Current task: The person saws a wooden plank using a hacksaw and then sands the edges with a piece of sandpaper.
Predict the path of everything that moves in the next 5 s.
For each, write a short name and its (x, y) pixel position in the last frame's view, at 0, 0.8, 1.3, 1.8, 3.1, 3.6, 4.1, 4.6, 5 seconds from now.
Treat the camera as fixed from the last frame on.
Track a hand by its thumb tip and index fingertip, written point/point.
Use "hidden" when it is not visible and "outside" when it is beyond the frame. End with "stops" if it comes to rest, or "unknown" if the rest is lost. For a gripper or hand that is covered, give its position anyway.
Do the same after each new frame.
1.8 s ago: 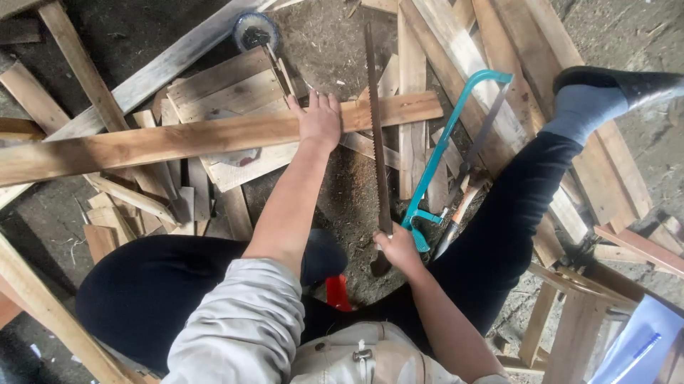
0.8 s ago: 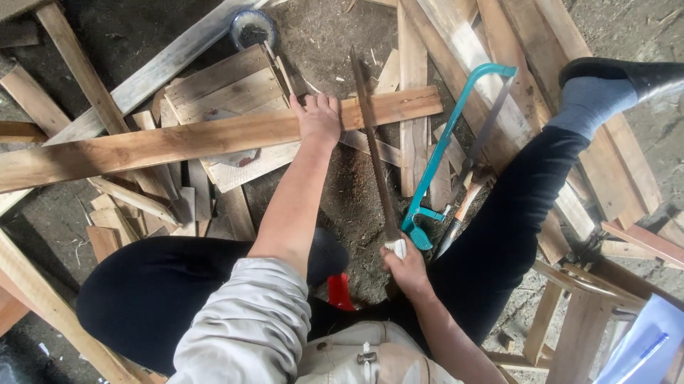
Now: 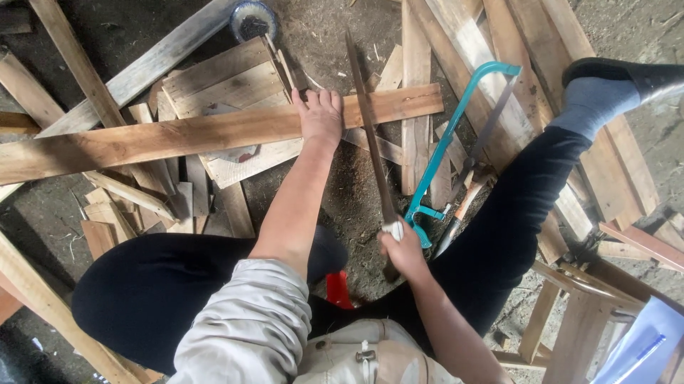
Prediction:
long wooden plank: (214, 133) (216, 130) (211, 132) (212, 131) (214, 129) (199, 128) (202, 127) (199, 125) (205, 126)
hand saw with dark handle: (374, 153) (376, 169) (375, 159) (364, 117) (367, 123) (364, 119) (369, 122) stops
right hand: (378, 238)/(387, 219) (374, 257)/(384, 238) (374, 244)/(375, 234) (370, 202)/(379, 186) (372, 207)/(380, 192) (370, 201)/(382, 184) (377, 206)/(389, 182) (378, 204)/(392, 181) (371, 206)/(377, 193)

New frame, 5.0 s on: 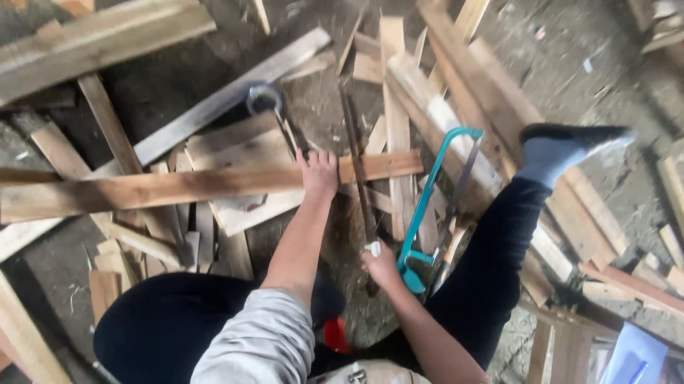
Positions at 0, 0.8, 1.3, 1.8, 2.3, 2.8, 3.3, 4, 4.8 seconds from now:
long wooden plank: (212, 185) (214, 186) (222, 185) (223, 185) (222, 184) (227, 185) (224, 185) (227, 181) (230, 191)
hand saw with dark handle: (360, 181) (362, 202) (355, 167) (369, 222) (367, 219) (367, 200) (362, 185) (356, 161) (355, 154)
right hand: (362, 254)/(367, 242) (367, 272)/(377, 257) (364, 242)/(375, 228) (372, 301)/(374, 298) (368, 297)/(372, 293) (374, 276)/(371, 276) (366, 261)/(364, 263) (359, 232)/(361, 227) (365, 224)/(372, 213)

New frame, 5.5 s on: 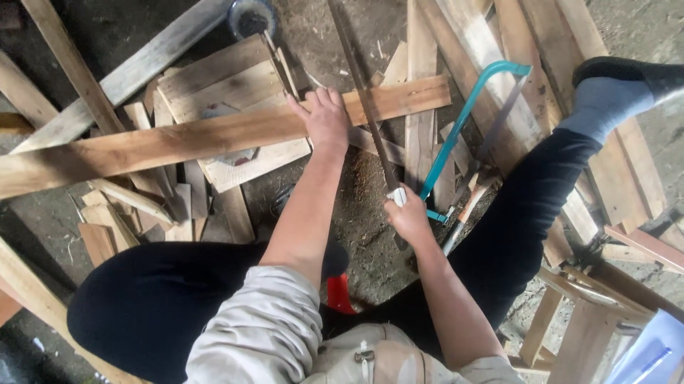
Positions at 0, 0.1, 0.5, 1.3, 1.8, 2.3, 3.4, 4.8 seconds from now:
long wooden plank: (219, 134) (217, 137) (220, 136) (220, 129) (216, 118) (225, 133) (227, 128) (225, 127)
hand saw with dark handle: (371, 117) (376, 122) (374, 136) (372, 125) (370, 112) (369, 100) (379, 171) (366, 94)
right hand: (386, 205)/(397, 189) (388, 209)/(393, 193) (384, 223)/(390, 209) (383, 210)/(386, 199) (371, 198)/(371, 193) (364, 179)/(366, 175) (374, 255)/(380, 254) (369, 173)/(370, 168)

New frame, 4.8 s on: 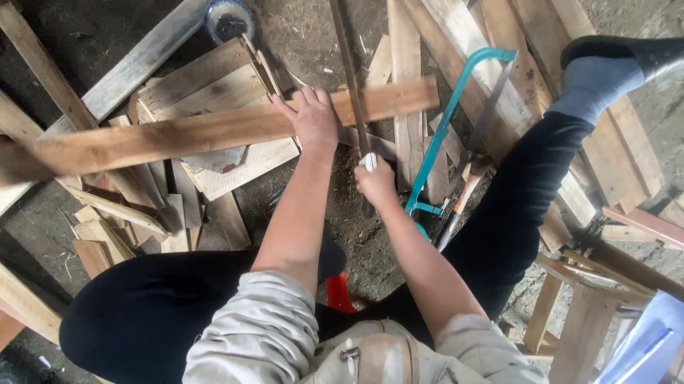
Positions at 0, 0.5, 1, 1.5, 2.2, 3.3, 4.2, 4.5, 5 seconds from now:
long wooden plank: (212, 132) (202, 116) (211, 145) (217, 144) stops
hand saw with dark handle: (353, 91) (361, 101) (373, 144) (370, 156) (354, 92) (371, 143) (357, 98) (376, 173) (351, 69)
right hand: (360, 171)/(361, 166) (370, 186)/(382, 168) (386, 233)/(392, 221) (385, 246)/(393, 228) (373, 179)/(376, 176) (384, 228)/(391, 215) (365, 186)/(372, 175) (384, 262)/(387, 249) (357, 158)/(362, 148)

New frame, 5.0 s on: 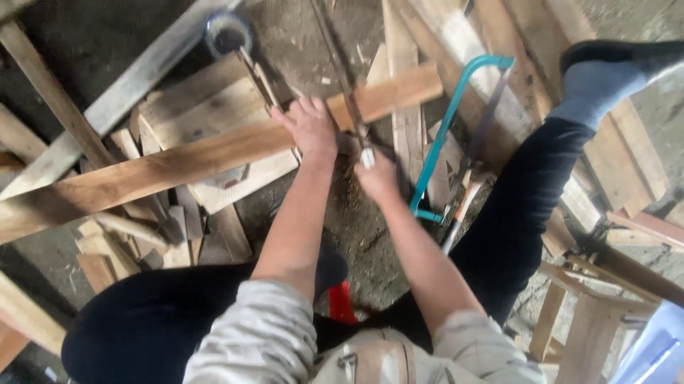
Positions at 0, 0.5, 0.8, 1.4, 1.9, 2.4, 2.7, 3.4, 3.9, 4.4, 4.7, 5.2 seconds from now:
long wooden plank: (217, 155) (206, 141) (209, 142) (206, 143) (242, 122) (219, 172) (224, 189) (223, 192) (238, 194) (171, 225) (137, 220) (165, 209)
hand saw with dark handle: (345, 87) (375, 171) (367, 176) (352, 113) (479, 131) (452, 175) (464, 172) stops
short wooden offcut: hidden hidden hidden hidden hidden hidden hidden hidden hidden (386, 125) (340, 100) (244, 45)
left hand: (316, 116)/(312, 101) (320, 109)/(317, 102) (321, 115)/(317, 101) (320, 116)/(314, 95) (318, 100)/(311, 75) (277, 148)/(261, 119) (278, 175)/(267, 144) (287, 173)/(281, 141) (284, 187)/(279, 154) (258, 228)/(266, 169) (211, 215)/(224, 183) (239, 195)/(226, 175)
right hand: (357, 169)/(362, 159) (368, 248)/(376, 246) (367, 256)/(374, 256) (354, 191)/(358, 190) (414, 222)/(418, 222) (409, 217)/(446, 199) (429, 153)/(457, 118) (308, 221)/(304, 206) (415, 138)/(417, 129) (416, 121)/(404, 117) (401, 135)/(412, 111) (430, 190)/(456, 178)

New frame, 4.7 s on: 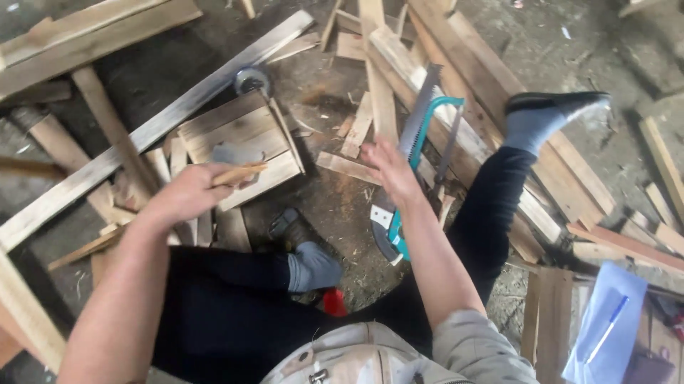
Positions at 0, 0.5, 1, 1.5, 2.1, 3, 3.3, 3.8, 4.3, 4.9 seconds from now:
long wooden plank: (166, 208) (189, 207) (157, 206) (138, 204) (149, 192) (141, 192) stops
sheet of sandpaper: (235, 158) (235, 158) (235, 158) (235, 158) (235, 158) (235, 158) (235, 158) (237, 178) (317, 211) (334, 214)
short wooden offcut: (326, 127) (259, 88) stops
left hand: (227, 194)/(237, 176) (247, 188)/(238, 178) (241, 178)/(239, 165) (228, 146)/(222, 140) (237, 156)/(230, 138) (223, 239)/(222, 208) (233, 227)/(229, 207) (258, 170)/(250, 172) (304, 166)/(298, 156) (309, 156)/(295, 141)
right hand: (370, 149)/(380, 139) (408, 216)/(429, 207) (389, 212)/(400, 206) (391, 221)/(402, 215) (387, 221)/(399, 213) (367, 243)/(373, 212) (364, 236)/(369, 214) (360, 231)/(367, 217) (335, 198)/(337, 180) (340, 213)/(339, 168)

